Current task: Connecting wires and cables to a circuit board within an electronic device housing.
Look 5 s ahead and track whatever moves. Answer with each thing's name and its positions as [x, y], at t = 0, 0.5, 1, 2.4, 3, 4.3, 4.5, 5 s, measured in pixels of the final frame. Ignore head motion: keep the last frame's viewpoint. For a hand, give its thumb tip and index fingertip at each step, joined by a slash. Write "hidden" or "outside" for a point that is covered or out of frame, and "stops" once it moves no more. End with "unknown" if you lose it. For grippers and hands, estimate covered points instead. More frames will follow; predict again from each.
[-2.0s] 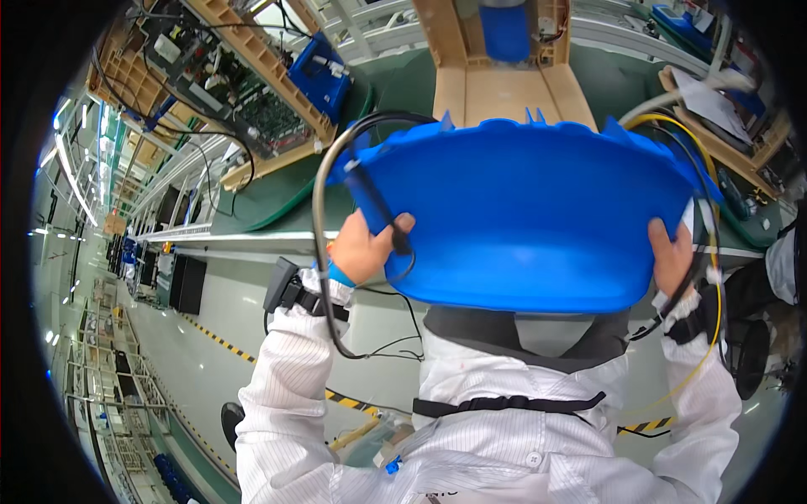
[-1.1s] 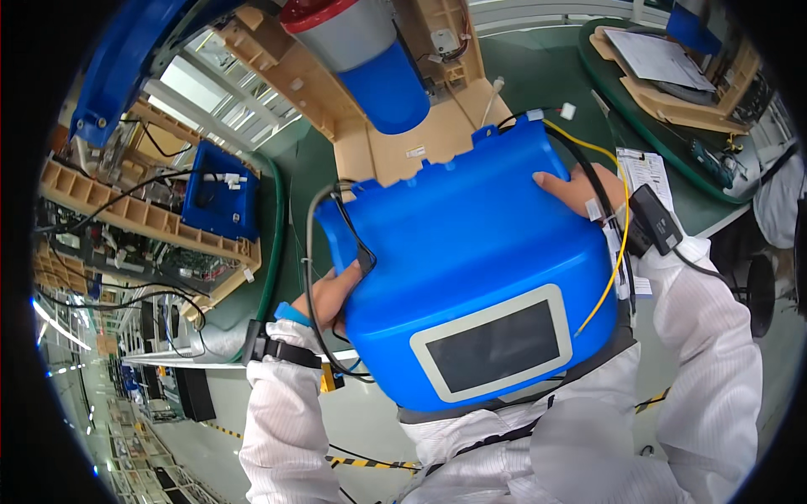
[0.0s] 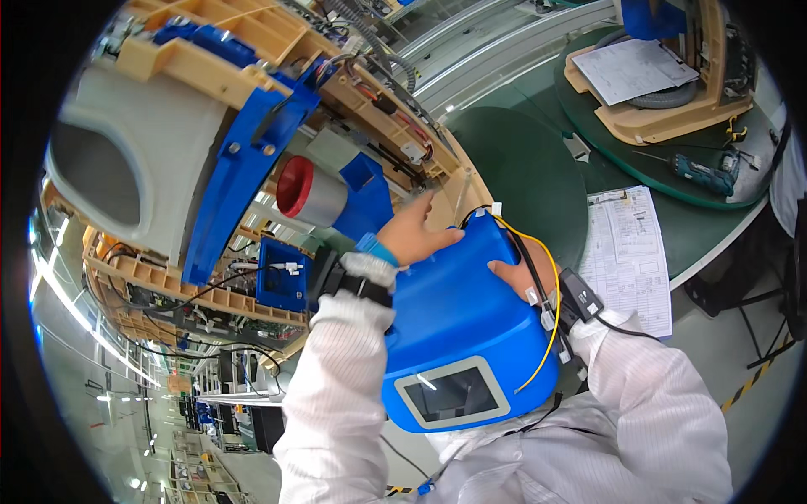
blue plastic cover with display screen: [460, 321] [466, 323] [474, 321] [474, 324] [463, 325] [466, 338] [467, 332] [486, 318]
yellow ground wire: [555, 280] [550, 284] [553, 290] [551, 286] [560, 219] [530, 324] [533, 306] [533, 306]
black cable bundle with white labels: [532, 275] [525, 279] [532, 284] [532, 284] [532, 284] [532, 288] [518, 246] [530, 150]
thin black wire with white connector: [494, 208] [468, 181] [498, 201] [498, 202] [458, 191] [501, 205] stops
left hand: [458, 234]/[430, 196] [476, 196]/[463, 166] [495, 218]/[506, 212] [497, 214]/[504, 211] [484, 199]/[480, 196] [514, 266]/[526, 253] [496, 225]/[508, 211] [528, 162]/[517, 159]

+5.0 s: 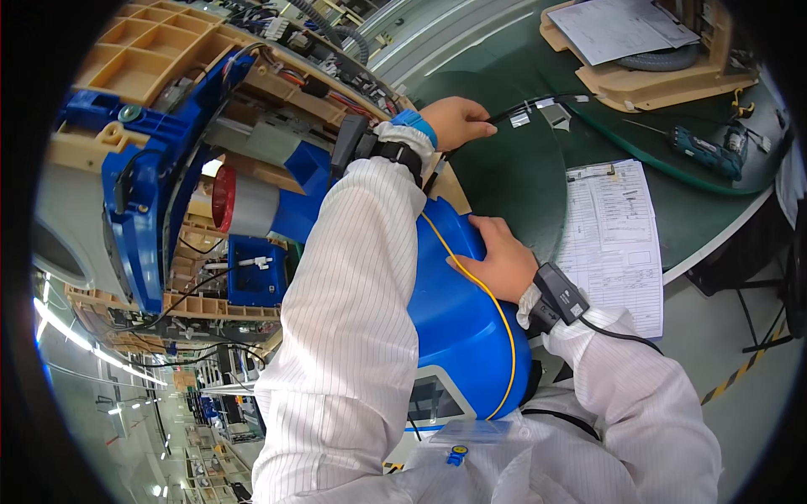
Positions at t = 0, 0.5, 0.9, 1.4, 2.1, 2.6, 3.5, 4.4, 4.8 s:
blue plastic cover with display screen: [451, 315] [446, 314] [436, 316] [439, 315] [431, 319] [424, 320] [427, 317] [435, 319] [434, 322]
black cable bundle with white labels: [498, 118] [454, 106] [418, 94] [425, 96] [355, 104] [313, 114] [382, 207] [394, 205] [399, 202]
left hand: [495, 133]/[483, 129] [452, 124]/[438, 127] [423, 111]/[417, 115] [426, 112]/[426, 117] [365, 113]/[359, 90] [316, 114]/[313, 101] [355, 178]/[354, 176] [368, 167]/[364, 168] [381, 174]/[376, 175]

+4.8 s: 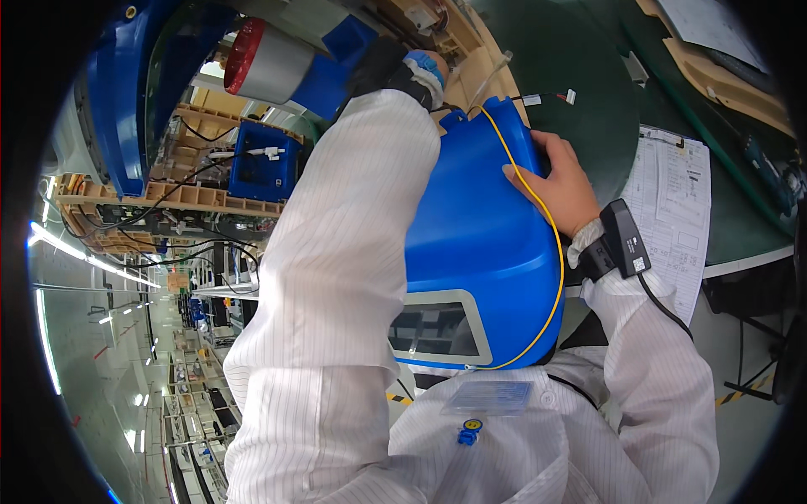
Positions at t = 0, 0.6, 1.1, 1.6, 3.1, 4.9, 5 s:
blue plastic cover with display screen: [469, 239] [480, 236] [492, 234] [484, 236] [497, 232] [493, 232] [490, 232]
black cable bundle with white labels: [448, 108] [460, 106] [466, 115] [449, 113] [451, 116] hidden hidden
left hand: [435, 75]/[429, 75] [450, 63]/[443, 64] [455, 68]/[450, 71] [445, 68]/[437, 68] [449, 75]/[440, 80] [462, 64]/[448, 63] [457, 67]/[444, 67]

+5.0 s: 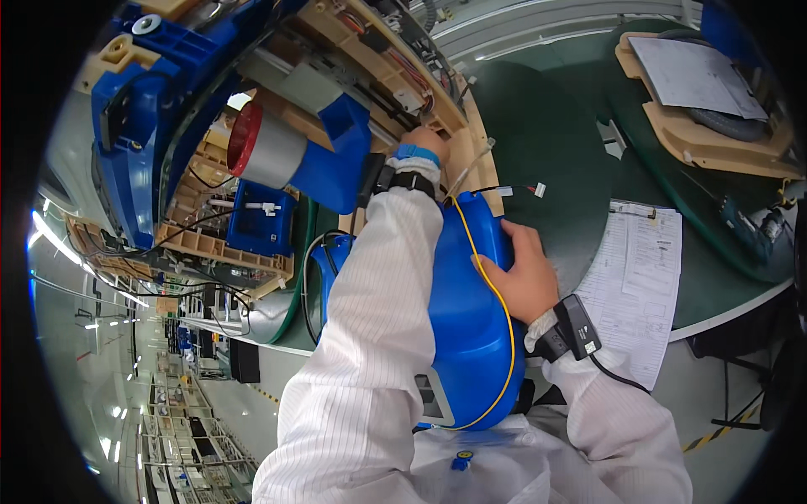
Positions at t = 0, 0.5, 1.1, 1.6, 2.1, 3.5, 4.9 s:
blue plastic cover with display screen: [462, 309] [466, 307] [461, 310] [473, 310] [466, 314] [466, 305] [384, 329]
left hand: [443, 142]/[432, 140] [418, 144]/[416, 145] [423, 143]/[426, 142] [432, 146]/[430, 148] [437, 145]/[432, 140] [464, 157]/[457, 152] [427, 303]/[424, 299]

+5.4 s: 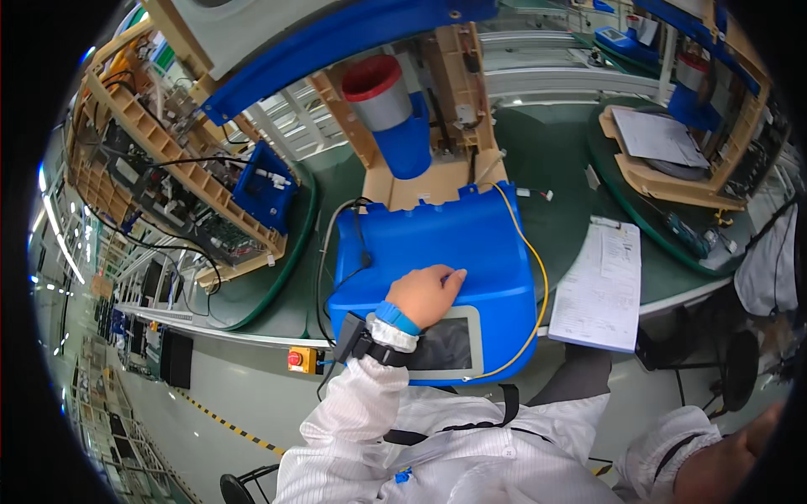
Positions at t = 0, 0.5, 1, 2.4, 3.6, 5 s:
blue plastic cover with display screen: [439, 258] [439, 258] [468, 280] [463, 293] [490, 281] [481, 283]
thin black wire with white connector: [526, 192] [526, 192] [526, 192] [451, 183] hidden hidden
left hand: [459, 276]/[448, 280] [453, 266]/[443, 262] [487, 173]/[470, 170] [444, 159]/[438, 161] [437, 165]/[430, 167] [451, 158]/[449, 154]

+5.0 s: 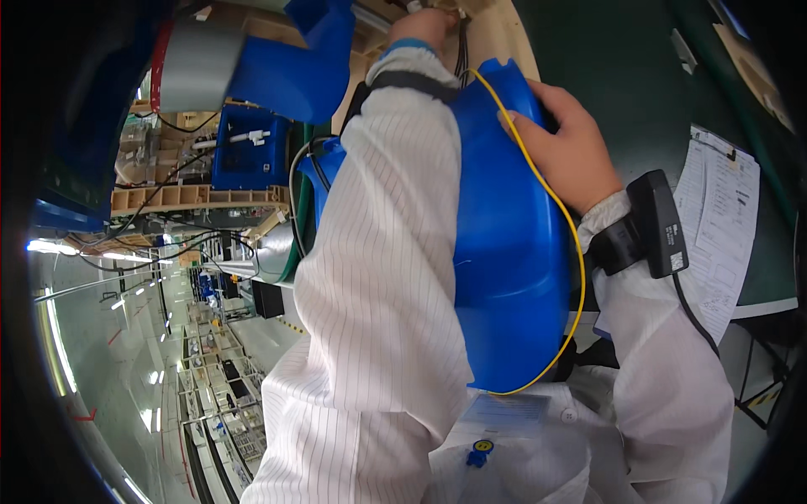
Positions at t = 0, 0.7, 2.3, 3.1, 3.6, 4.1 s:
blue plastic cover with display screen: [502, 233] [492, 239] [500, 237] [507, 233] [517, 222] [502, 225]
left hand: [445, 28]/[442, 24] outside [413, 28]/[414, 32] [434, 26]/[429, 37] [460, 15]/[460, 20] [457, 13]/[459, 15]
right hand: [515, 116]/[526, 87] [506, 122]/[520, 88] [495, 120]/[509, 86] [492, 115]/[509, 90] [511, 108]/[526, 90] [510, 107]/[524, 92]

